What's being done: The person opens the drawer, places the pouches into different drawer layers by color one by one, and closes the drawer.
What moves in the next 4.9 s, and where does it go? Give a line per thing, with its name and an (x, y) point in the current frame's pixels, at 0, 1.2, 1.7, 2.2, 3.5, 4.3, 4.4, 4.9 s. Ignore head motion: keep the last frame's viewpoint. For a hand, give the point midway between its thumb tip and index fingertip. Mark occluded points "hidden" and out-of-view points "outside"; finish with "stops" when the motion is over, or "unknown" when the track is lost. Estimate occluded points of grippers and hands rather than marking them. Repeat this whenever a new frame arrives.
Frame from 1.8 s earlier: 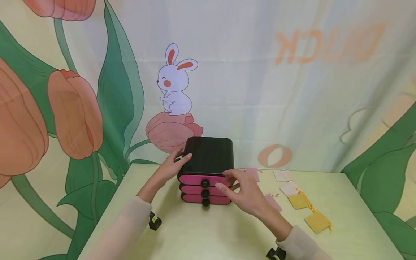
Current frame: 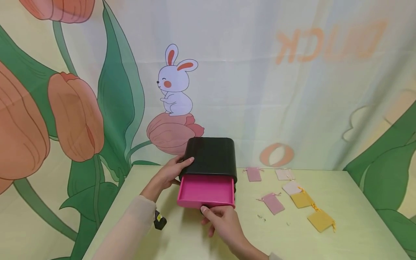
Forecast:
pink drawstring pouch: (273, 204) (273, 204) (271, 204) (271, 204) (202, 183) (194, 191) stops
right hand: (202, 204) (261, 192) (266, 188) (268, 191) (211, 170) (203, 178) (203, 178) (231, 160)

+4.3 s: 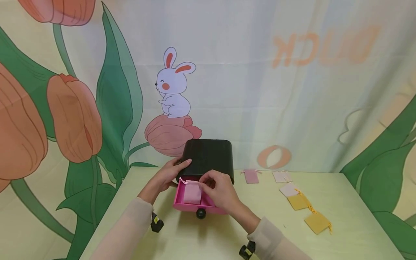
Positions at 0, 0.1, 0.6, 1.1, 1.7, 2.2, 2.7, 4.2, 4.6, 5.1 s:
pink drawstring pouch: (251, 176) (251, 176) (251, 176) (251, 176) (250, 177) (250, 182) (241, 166) (211, 190) stops
right hand: (200, 179) (200, 179) (228, 161) (251, 162) (251, 168) (251, 174) (244, 160) (203, 202) (196, 225) (199, 212)

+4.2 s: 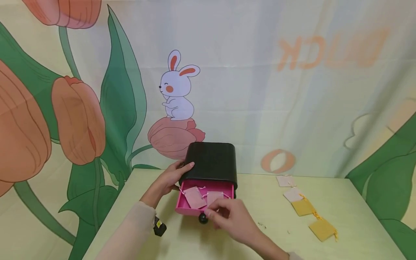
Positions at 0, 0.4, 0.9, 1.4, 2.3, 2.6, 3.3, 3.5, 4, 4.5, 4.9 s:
pink drawer with black knob: (205, 201) (205, 201) (205, 202) (208, 195) (208, 186) stops
pink drawer with black knob: hidden hidden hidden (203, 199) (203, 199) (206, 195) (208, 200) (208, 203) (207, 208) stops
right hand: (206, 207) (199, 230) (202, 216) (204, 200) (205, 190) (208, 196) (205, 201) (205, 207) (204, 221) (204, 225) (227, 223)

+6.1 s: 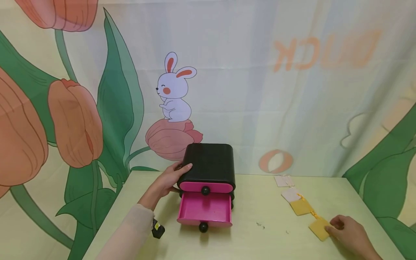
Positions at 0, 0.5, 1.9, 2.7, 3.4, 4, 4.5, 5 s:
yellow drawstring pouch: (320, 229) (311, 225) (220, 210) stops
yellow drawstring pouch: (300, 207) (300, 207) (300, 207) (300, 207) (300, 207) (301, 207) (299, 197) (252, 189)
right hand: (317, 218) (310, 211) (223, 197) (226, 195) (284, 188) (303, 200) (301, 189) (257, 178)

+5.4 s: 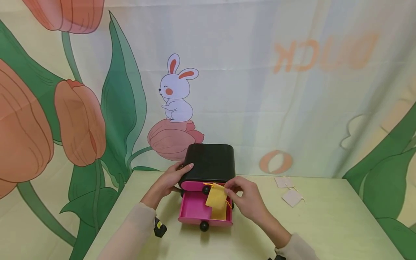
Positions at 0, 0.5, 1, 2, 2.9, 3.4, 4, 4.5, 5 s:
pink drawer with black knob: (205, 210) (205, 210) (205, 210) (205, 210) (207, 205) (207, 196) stops
pink drawer with black knob: hidden hidden hidden hidden hidden (201, 205) (207, 206) (207, 206) (207, 214)
yellow drawstring pouch: (217, 197) (201, 207) (201, 209) (201, 204) (201, 204) hidden hidden hidden hidden
right hand: (224, 185) (208, 195) (207, 197) (205, 229) (204, 213) (204, 199) (207, 209) (205, 207) (204, 222)

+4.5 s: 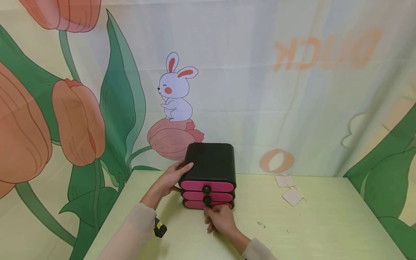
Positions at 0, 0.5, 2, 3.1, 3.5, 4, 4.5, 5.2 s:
pink drawer with black knob: (207, 205) (207, 214) stops
white drawstring pouch: (292, 196) (292, 196) (292, 196) (292, 197) (278, 194) (242, 201) (225, 211) (220, 215)
right hand: (206, 206) (204, 221) (232, 215) (294, 191) (281, 186) (248, 190) (231, 198) (224, 204)

